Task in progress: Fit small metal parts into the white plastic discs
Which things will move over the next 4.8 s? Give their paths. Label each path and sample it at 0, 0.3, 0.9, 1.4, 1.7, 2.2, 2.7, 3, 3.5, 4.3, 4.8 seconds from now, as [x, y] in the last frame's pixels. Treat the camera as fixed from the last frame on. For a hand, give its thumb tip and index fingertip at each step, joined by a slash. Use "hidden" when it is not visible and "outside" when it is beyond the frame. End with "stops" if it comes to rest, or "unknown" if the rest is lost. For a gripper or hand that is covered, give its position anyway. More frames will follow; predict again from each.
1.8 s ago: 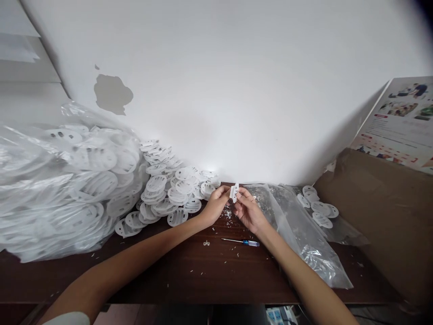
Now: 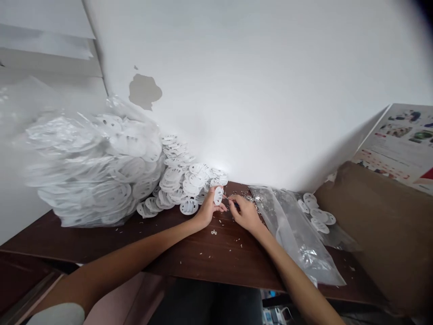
left hand: [214, 187]/[223, 188] [218, 188]/[223, 186] [221, 190]/[224, 187] stops

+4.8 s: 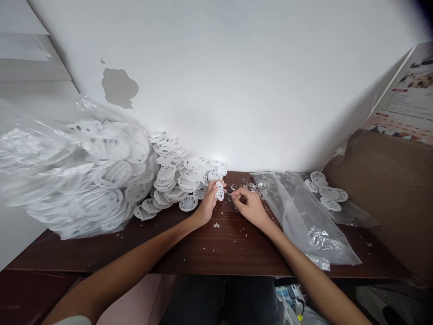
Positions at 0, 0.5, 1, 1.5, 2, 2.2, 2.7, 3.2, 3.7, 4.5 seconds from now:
white plastic disc: [220, 191] [220, 191] [220, 192] [220, 191] [220, 191] [220, 192] [220, 192] [228, 194] [230, 192] [223, 192]
small blue-handled screwdriver: [237, 197] [238, 197] [238, 196] [238, 198] [238, 198] [237, 198] [237, 199] [242, 188] [245, 188] [246, 191]
left hand: [217, 185]/[222, 183] [217, 185]/[223, 183] [216, 185]/[222, 183] [216, 185]/[221, 183] [215, 185]/[221, 183] [215, 185]/[222, 183] [216, 186]/[223, 183] [232, 205]/[228, 180] [233, 198]/[231, 185] [226, 192]/[221, 182]
right hand: [236, 198]/[232, 199] [236, 197]/[232, 198] [236, 198]/[233, 198] [236, 198]/[233, 199] [236, 198]/[233, 199] [235, 199]/[233, 199] [234, 199]/[233, 201] [241, 187]/[237, 193] [240, 188]/[241, 192] [252, 180]/[242, 188]

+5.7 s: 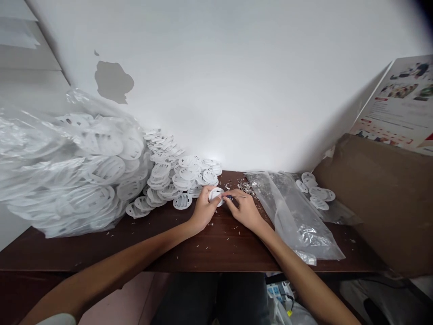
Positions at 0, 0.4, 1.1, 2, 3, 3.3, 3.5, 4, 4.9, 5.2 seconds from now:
white plastic disc: [216, 196] [217, 195] [224, 201] [225, 194] [223, 191] [224, 191] [223, 192] hidden hidden hidden
small blue-handled screwdriver: [233, 197] [237, 191] [235, 194] [240, 190] [239, 186] [240, 186] [239, 187] [246, 183] stops
left hand: [223, 196]/[218, 190] [225, 193]/[216, 187] [221, 203]/[230, 196] [225, 205]/[221, 182] [222, 202]/[218, 181] [222, 202]/[220, 181] [221, 203]/[220, 183] [166, 155]/[161, 151] [153, 162]/[164, 162] [155, 167]/[167, 164]
right hand: [227, 198]/[222, 197] [241, 186]/[239, 189] [230, 196]/[231, 202] [233, 193]/[235, 198] [234, 191]/[235, 195] [235, 191]/[236, 195] [234, 192]/[234, 196] [243, 184]/[241, 185] [240, 186]/[238, 186] [239, 187]/[237, 187]

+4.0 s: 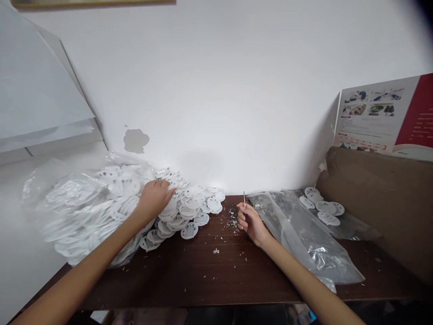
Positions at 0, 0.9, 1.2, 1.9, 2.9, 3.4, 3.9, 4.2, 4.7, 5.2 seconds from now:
small blue-handled screwdriver: [244, 205] [244, 205] [243, 208] [282, 196] [240, 212] [241, 210] [256, 199] [253, 209] [249, 207] [242, 207]
white plastic disc: hidden hidden hidden hidden [228, 203] [226, 206] [222, 204] [223, 204] [226, 209] [227, 212]
left hand: [175, 189]/[171, 186] [165, 196]/[174, 194] [166, 200]/[176, 196] [165, 194]/[169, 196] [217, 204]/[225, 201] [224, 206]/[226, 205] [222, 204]/[221, 206] [221, 204]/[222, 206] [223, 208]/[222, 213] [225, 210]/[225, 214]
right hand: [241, 206]/[241, 208] [240, 209]/[239, 209] [239, 209]/[238, 210] [277, 196]/[276, 196] [238, 214]/[231, 208] [239, 210]/[237, 202] [250, 198]/[250, 202] [249, 214]/[248, 212] [244, 207]/[245, 210] [235, 208]/[240, 215]

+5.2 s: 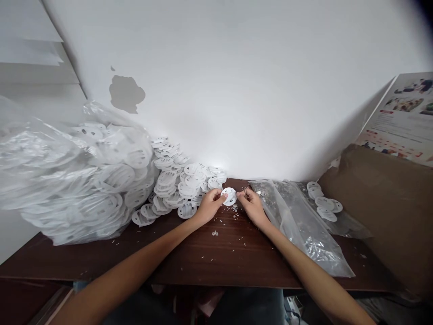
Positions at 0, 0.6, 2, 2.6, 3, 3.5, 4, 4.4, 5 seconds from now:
left hand: [228, 194]/[226, 197] [229, 194]/[226, 199] [225, 191]/[228, 200] [226, 194]/[230, 199] [227, 200]/[228, 201] [229, 201]/[229, 201] [232, 202]/[231, 200] stops
right hand: [238, 193]/[242, 200] [236, 193]/[239, 196] [238, 194]/[236, 194] [234, 199]/[235, 197] [233, 201]/[234, 199] [233, 203]/[233, 200] [236, 204]/[236, 201] [237, 203]/[238, 199] [238, 203]/[239, 199]

